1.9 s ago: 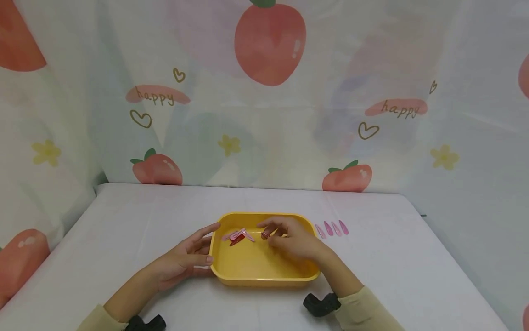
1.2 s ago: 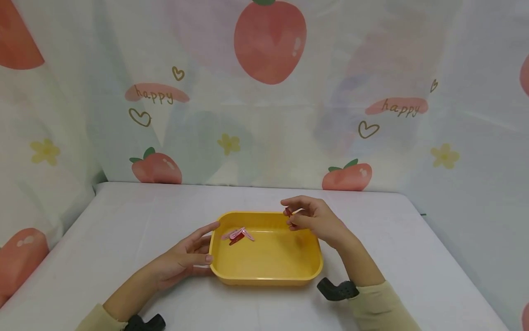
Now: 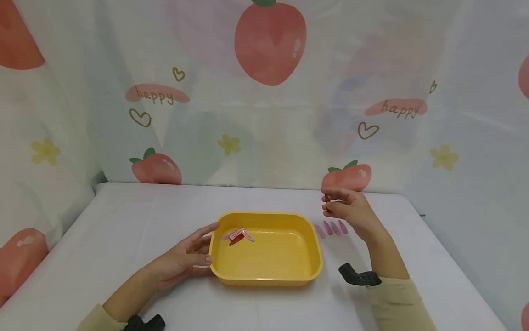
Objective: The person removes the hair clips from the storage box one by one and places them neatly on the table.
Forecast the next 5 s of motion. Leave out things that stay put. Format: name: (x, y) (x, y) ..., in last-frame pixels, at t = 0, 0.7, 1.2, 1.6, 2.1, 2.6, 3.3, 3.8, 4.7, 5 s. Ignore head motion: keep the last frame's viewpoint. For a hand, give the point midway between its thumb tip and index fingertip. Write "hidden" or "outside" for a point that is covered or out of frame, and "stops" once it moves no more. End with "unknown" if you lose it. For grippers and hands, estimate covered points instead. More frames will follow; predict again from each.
red hair clip: (326, 200) (347, 210) (352, 225) (353, 227) hidden hidden (352, 228) stops
light pink hair clip: (249, 236) (249, 236) (249, 236) (249, 236) (249, 236) (249, 236) (249, 236) (248, 235) (260, 227) (248, 228)
right hand: (333, 197) (352, 203) (354, 217) (355, 218) (333, 203) (304, 205) (254, 232) (260, 243) (265, 231) (259, 224)

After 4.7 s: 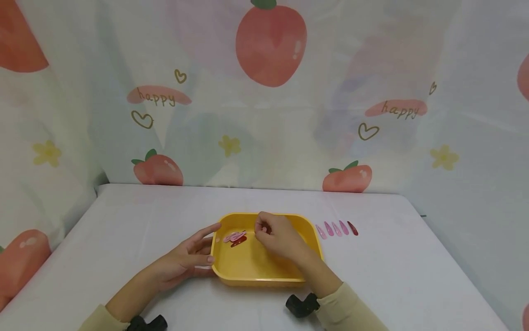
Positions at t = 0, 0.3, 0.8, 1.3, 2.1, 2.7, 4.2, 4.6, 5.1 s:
light pink hair clip: (261, 227) (249, 229) (274, 223) (311, 212) (335, 203) (351, 202) (362, 227) stops
right hand: (266, 231) (260, 225) (282, 225) (317, 209) (341, 199) (357, 198) (366, 220) (344, 205) (300, 212)

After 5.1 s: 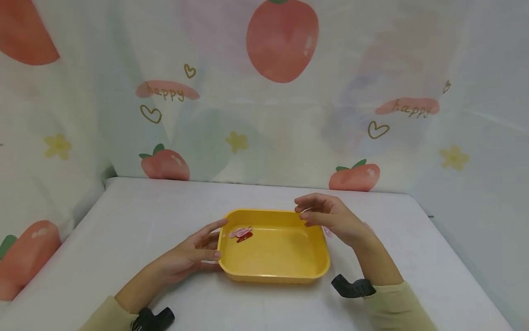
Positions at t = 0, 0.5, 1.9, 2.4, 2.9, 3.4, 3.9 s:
yellow storage box: (274, 246) (274, 246) (274, 246) (274, 246) (274, 246) (273, 246) (254, 240)
light pink hair clip: (243, 232) (243, 232) (270, 246) (271, 238) (273, 231) (275, 224) (310, 200)
red hair clip: hidden hidden (272, 248) (262, 243) (251, 238) (241, 233) (241, 233)
red hair clip: (245, 237) (245, 237) (276, 251) (267, 247) (258, 244) (250, 240) (250, 240)
pink hair clip: (236, 234) (236, 234) (261, 248) (229, 236) stops
left hand: (234, 236) (235, 235) (235, 236) (234, 236) (235, 236) (237, 234) (218, 223)
right hand: (308, 210) (265, 220) (278, 239) (274, 243) (277, 243) (280, 219) (314, 198)

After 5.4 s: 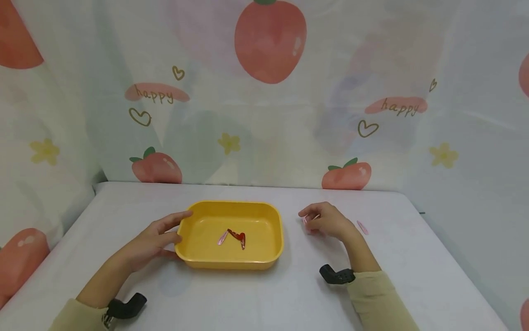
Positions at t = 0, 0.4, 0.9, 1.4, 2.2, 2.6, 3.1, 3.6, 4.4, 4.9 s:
right hand: (313, 220) (314, 223) (309, 208) (272, 212) (239, 222) (240, 225) (239, 226) (241, 224) (241, 238) (241, 233)

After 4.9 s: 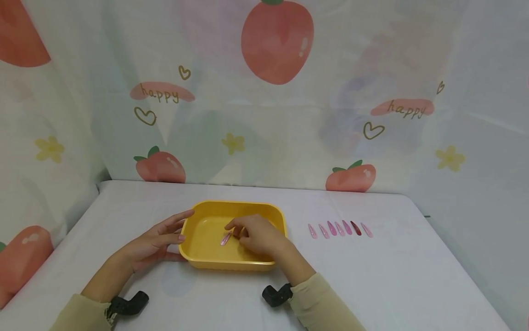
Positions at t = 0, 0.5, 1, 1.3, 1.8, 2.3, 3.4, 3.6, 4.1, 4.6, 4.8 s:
red hair clip: hidden (239, 223) (250, 214) (271, 213) (302, 213) (301, 220) (300, 233) stops
right hand: (244, 234) (246, 218) (257, 204) (276, 201) (306, 199) (306, 208) (302, 218) (297, 210) (272, 215) (250, 227) (247, 230)

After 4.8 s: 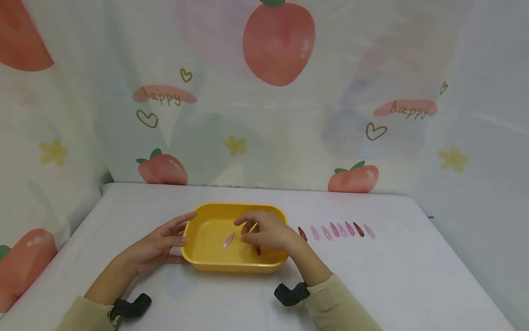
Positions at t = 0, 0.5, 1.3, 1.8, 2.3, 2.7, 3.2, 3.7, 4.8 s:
yellow storage box: (236, 238) (236, 238) (236, 238) (236, 238) (236, 238) (236, 238) (236, 238) (228, 235) (227, 231)
red hair clip: (257, 247) (257, 247) hidden hidden (254, 229) (258, 220) (263, 208) (290, 198) (287, 233)
right hand: (249, 232) (254, 236) (258, 240) (255, 238) (256, 219) (263, 211) (271, 204) (292, 199) (293, 224)

